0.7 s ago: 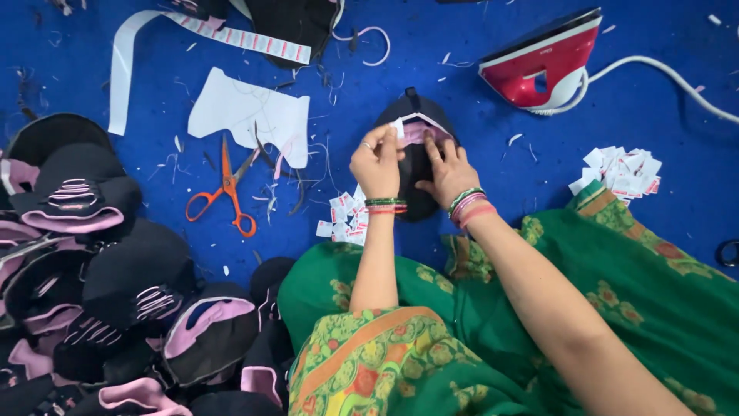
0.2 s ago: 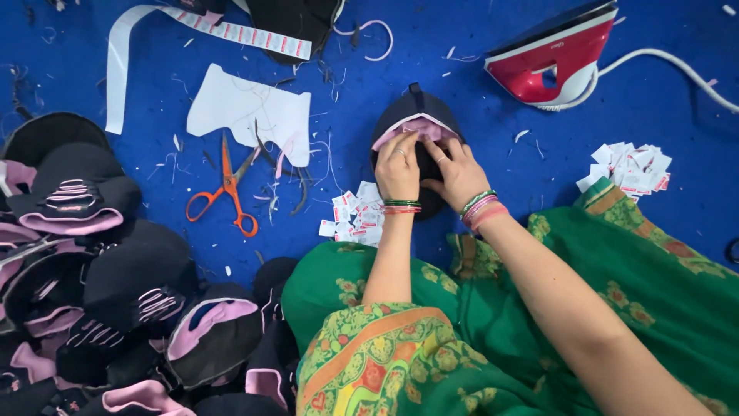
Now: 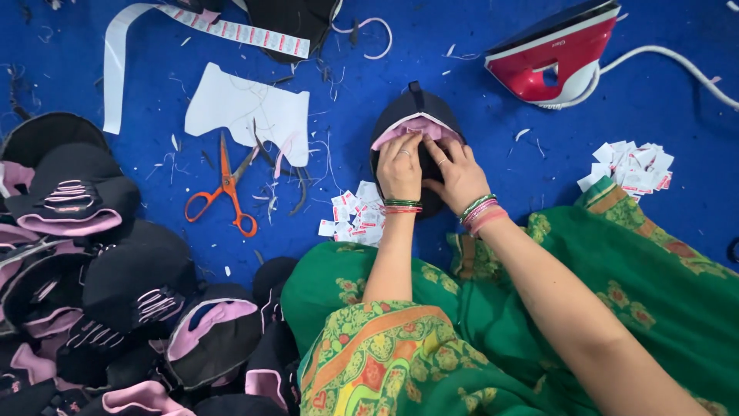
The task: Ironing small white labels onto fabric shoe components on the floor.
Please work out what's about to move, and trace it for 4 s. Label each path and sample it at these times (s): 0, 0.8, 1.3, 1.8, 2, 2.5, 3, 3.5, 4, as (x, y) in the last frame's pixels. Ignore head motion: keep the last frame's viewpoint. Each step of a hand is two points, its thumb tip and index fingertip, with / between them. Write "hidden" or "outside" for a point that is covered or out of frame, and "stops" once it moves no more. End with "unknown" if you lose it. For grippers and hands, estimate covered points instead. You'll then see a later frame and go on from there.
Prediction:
small white label: (405, 134) (415, 138) (418, 137) (420, 134) (418, 134) (425, 135) (420, 127) (415, 135) hidden
left hand: (414, 140)/(418, 133) (396, 146)/(403, 132) (412, 141)/(412, 135) (416, 146)/(419, 138) (414, 147)/(417, 136) (423, 165)/(418, 140) (419, 162)/(415, 133) (414, 158)/(415, 138) (410, 155)/(418, 126)
right hand: (427, 186)/(426, 135) (430, 185)/(427, 133) (431, 186)/(433, 133) (431, 184)/(442, 128) (431, 182)/(428, 132) (438, 176)/(431, 126) (427, 134)/(427, 127) (444, 159)/(423, 131) (443, 163)/(425, 131)

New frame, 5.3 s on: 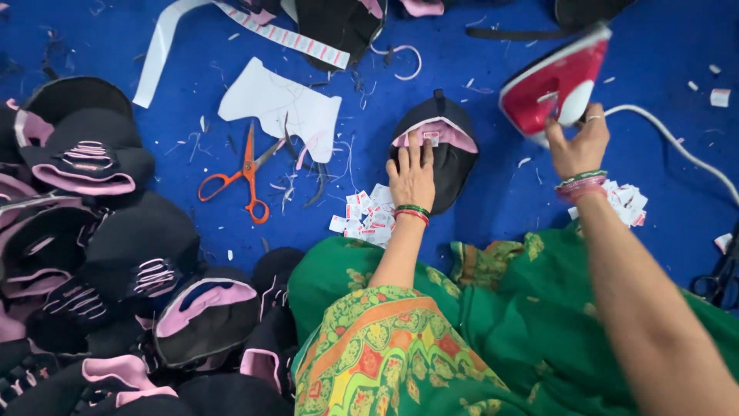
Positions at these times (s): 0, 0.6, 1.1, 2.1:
red and white clothes iron: (557, 88) (493, 164) (487, 173) (486, 175)
right hand: (556, 111)/(579, 104) (456, 169)/(459, 141) (467, 159)/(474, 129) (463, 172)/(469, 144)

